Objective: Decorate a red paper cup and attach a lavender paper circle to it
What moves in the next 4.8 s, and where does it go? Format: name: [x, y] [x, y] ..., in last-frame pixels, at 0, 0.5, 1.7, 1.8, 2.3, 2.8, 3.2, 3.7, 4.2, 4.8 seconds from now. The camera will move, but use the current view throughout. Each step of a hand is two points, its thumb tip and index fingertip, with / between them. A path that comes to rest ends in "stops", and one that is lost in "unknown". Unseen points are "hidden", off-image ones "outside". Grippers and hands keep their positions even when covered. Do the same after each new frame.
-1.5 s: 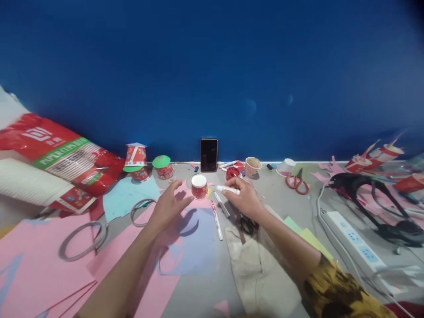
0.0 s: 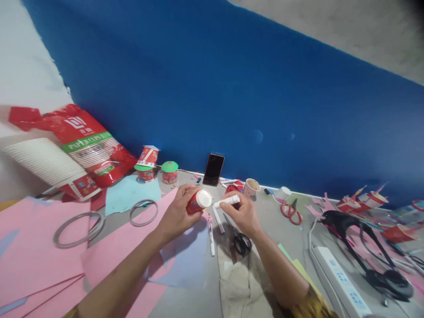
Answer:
red paper cup: [199, 201] [199, 209] [206, 206] [203, 209] [198, 209] [198, 211] [195, 210] [201, 212] [204, 215] [198, 209]
left hand: [198, 209]/[203, 190] [195, 218]/[201, 195] [194, 201]/[196, 202] [190, 200]/[195, 200] [187, 194]/[200, 199] [176, 193]/[198, 198] [172, 192]/[198, 195] [188, 196]/[205, 201] [181, 194]/[203, 204] [173, 190]/[201, 195]
right hand: [221, 203]/[222, 202] [218, 199]/[217, 193] [224, 200]/[223, 194] [221, 202]/[220, 196] [223, 203]/[222, 204] [226, 197]/[226, 204] [227, 199]/[225, 204] [220, 205]/[219, 207] [228, 194]/[228, 200] [224, 201]/[223, 203]

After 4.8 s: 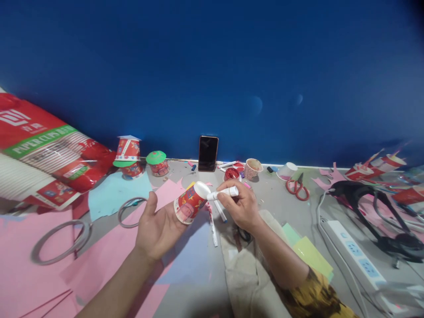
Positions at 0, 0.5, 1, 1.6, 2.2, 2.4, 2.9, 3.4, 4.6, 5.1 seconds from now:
red paper cup: [191, 202] [182, 199] [159, 187] [177, 195] [193, 209] [192, 210] [196, 212] [196, 213] [188, 216] [186, 222]
lavender paper circle: hidden [181, 226] [181, 226] [196, 208] [204, 199] [206, 200] [208, 204] [208, 204] [193, 201] [184, 204]
white glue stick: [223, 193] [226, 181] [197, 246] [212, 278] stops
left hand: [158, 187]/[194, 187] [146, 186]/[179, 182] [116, 182]/[144, 167] [153, 187]/[179, 183] [176, 194]/[200, 195] [176, 193]/[200, 194] [179, 196]/[201, 193] [180, 196]/[203, 194] [175, 197]/[192, 194] [178, 201]/[186, 197]
right hand: [218, 193]/[217, 195] [223, 183]/[222, 182] [197, 249]/[194, 246] [204, 208]/[206, 213] [209, 193]/[215, 198] [212, 191]/[213, 193] [199, 219]/[198, 189] [201, 218]/[201, 186] [203, 210]/[200, 198] [195, 215]/[201, 219]

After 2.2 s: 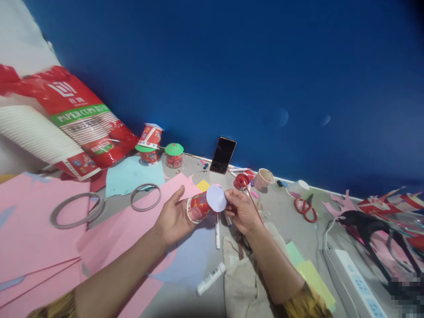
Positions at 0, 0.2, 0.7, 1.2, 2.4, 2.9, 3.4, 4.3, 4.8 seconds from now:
red paper cup: [201, 206] [200, 206] [204, 209] [205, 210] [196, 212] [195, 216] [205, 195] [202, 200] [202, 200]
lavender paper circle: [216, 198] [215, 200] [219, 204] [219, 204] [204, 198] [195, 199] [197, 179] [189, 186] [190, 186]
left hand: [188, 187]/[209, 193] [189, 187]/[210, 192] [191, 190]/[212, 191] [192, 190]/[214, 193] [187, 190]/[203, 191] [190, 195]/[198, 192] [177, 176]/[178, 165] [196, 189]/[192, 176] [194, 189]/[192, 176]
right hand: [223, 193]/[226, 200] [226, 192]/[224, 194] [211, 216]/[213, 187] [213, 216]/[215, 185] [212, 209]/[210, 196] [207, 211]/[209, 218] [218, 201]/[218, 210] [211, 203]/[212, 215] [211, 203]/[212, 215]

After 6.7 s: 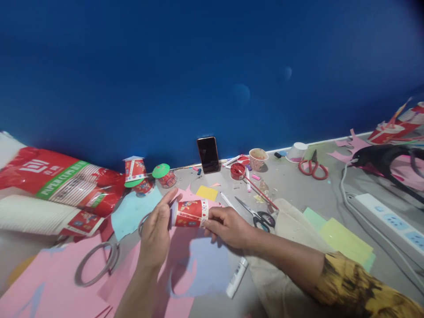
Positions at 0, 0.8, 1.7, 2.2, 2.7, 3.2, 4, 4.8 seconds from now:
red paper cup: [191, 214] [197, 213] [205, 208] [204, 206] [190, 228] [188, 235] [191, 228] [194, 231]
lavender paper circle: [174, 212] [179, 209] [192, 193] [192, 189] [171, 216] [186, 217] [181, 219] [189, 218]
white and red marker pen: [231, 234] [231, 234] [231, 234] [231, 234] [231, 234] [231, 234] [220, 226] [260, 156]
left hand: [166, 199]/[175, 190] [170, 209]/[174, 193] [177, 207]/[184, 192] [194, 209]/[204, 194] [170, 224]/[177, 203] [176, 229]/[186, 213] [176, 234]/[184, 218] [181, 231]/[186, 217]
right hand: [200, 224]/[208, 231] [210, 212]/[214, 221] [217, 205]/[221, 214] [218, 203]/[223, 212] [218, 192]/[222, 200] [233, 210]/[235, 213] [225, 232]/[225, 234] [259, 154]/[260, 161]

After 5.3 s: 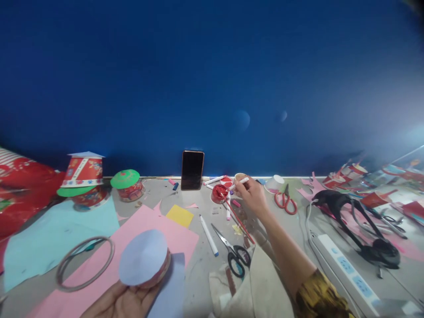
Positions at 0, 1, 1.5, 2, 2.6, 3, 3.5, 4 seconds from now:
red paper cup: [157, 273] hidden hidden [160, 274] [157, 267] [158, 272] [145, 298] [145, 298]
lavender paper circle: [143, 257] hidden hidden [150, 256] [155, 247] [175, 255] [142, 277] [142, 277]
white and red marker pen: [238, 184] [237, 186] [239, 186] [248, 180] [225, 229] [216, 249] [207, 250] [206, 258]
right hand: [236, 180]/[237, 186] [235, 183]/[234, 188] [233, 186]/[233, 189] [245, 176]/[245, 182] [226, 213]/[214, 210] [213, 233]/[208, 226] [206, 240]/[201, 235] [212, 239]/[206, 237]

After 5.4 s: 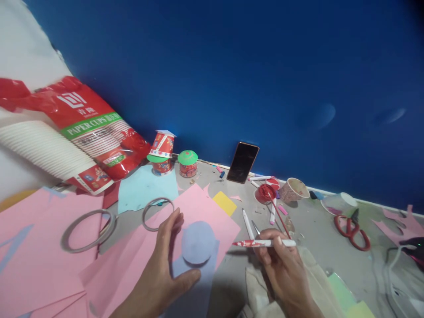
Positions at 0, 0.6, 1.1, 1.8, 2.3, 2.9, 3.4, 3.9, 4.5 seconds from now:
red paper cup: [198, 261] [198, 261] [201, 257] [203, 259] [218, 265] [244, 278] [238, 278] [232, 287] [225, 299]
lavender paper circle: [198, 242] [198, 242] [200, 239] [202, 242] [208, 255] [220, 282] [244, 251] [236, 293] outside
white and red marker pen: [265, 243] [266, 240] [263, 244] [263, 243] [255, 248] [260, 249] [265, 247] [248, 247] [242, 254]
left hand: [199, 270]/[178, 215] [189, 266]/[168, 210] [202, 262]/[179, 207] [205, 256]/[180, 208] unknown
right hand: [274, 234]/[261, 241] [270, 240]/[255, 230] [262, 246]/[248, 236] [264, 245]/[249, 236] [247, 252]/[241, 240] [251, 264]/[250, 245] [255, 253]/[254, 241] [249, 263]/[247, 247] [245, 271]/[242, 253]

